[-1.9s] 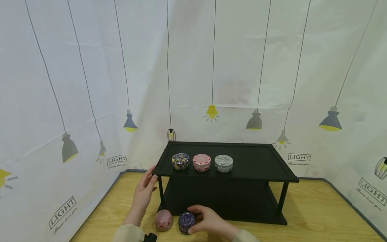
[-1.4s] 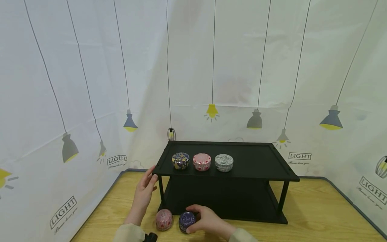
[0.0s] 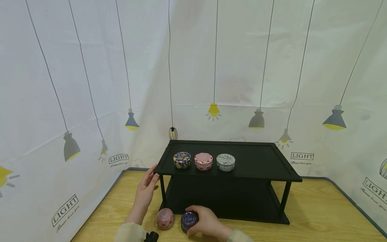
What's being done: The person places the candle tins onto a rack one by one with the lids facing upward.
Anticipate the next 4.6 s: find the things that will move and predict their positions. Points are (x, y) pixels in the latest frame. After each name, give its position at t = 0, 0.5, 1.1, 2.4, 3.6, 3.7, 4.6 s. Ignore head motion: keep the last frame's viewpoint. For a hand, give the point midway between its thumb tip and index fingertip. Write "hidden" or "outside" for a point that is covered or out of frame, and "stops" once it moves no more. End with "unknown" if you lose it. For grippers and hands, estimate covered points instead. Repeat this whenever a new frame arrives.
purple patterned candle tin: (190, 221) (191, 220) (193, 218) (197, 217) (200, 213) (200, 212) (203, 210)
right hand: (186, 216) (187, 215) (190, 213) (195, 211) (198, 208) (199, 207) (200, 204)

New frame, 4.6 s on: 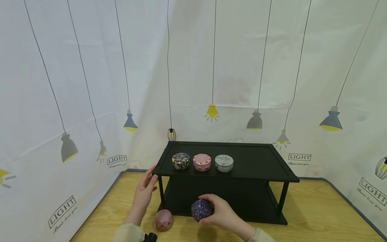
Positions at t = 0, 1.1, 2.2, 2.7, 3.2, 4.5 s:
purple patterned candle tin: (201, 210) (203, 208) (204, 207) (205, 207) (207, 206) (210, 205)
right hand: (198, 205) (200, 203) (201, 201) (202, 201) (203, 201) (207, 200)

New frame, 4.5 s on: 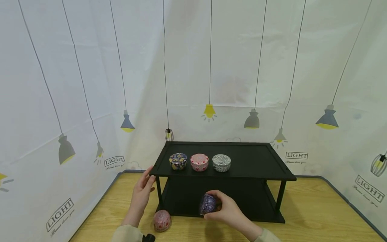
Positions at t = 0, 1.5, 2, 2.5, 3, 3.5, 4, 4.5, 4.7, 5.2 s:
purple patterned candle tin: (208, 204) (209, 203) (211, 204) (212, 203) (213, 202) (214, 201) (216, 199) (217, 197) (218, 195) (220, 192)
right hand: (205, 200) (207, 197) (208, 197) (209, 197) (211, 196) (212, 195) (214, 193) (215, 191) (216, 190) (218, 188)

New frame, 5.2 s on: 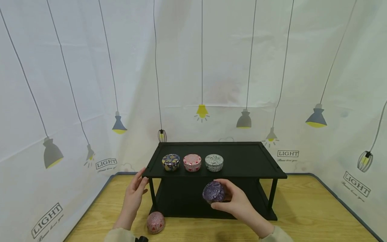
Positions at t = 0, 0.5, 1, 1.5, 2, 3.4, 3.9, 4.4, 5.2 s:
purple patterned candle tin: (213, 192) (216, 191) (218, 189) (222, 185) (224, 183) (232, 173) (234, 170) (235, 167) (237, 161)
right hand: (212, 188) (213, 186) (216, 184) (219, 181) (222, 179) (230, 169) (231, 167) (232, 164) (235, 158)

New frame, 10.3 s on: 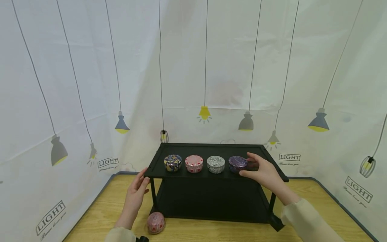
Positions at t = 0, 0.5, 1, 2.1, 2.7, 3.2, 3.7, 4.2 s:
right hand: (241, 160) (246, 163) (240, 171) (217, 190) (206, 197) (198, 197) (188, 200) (180, 202)

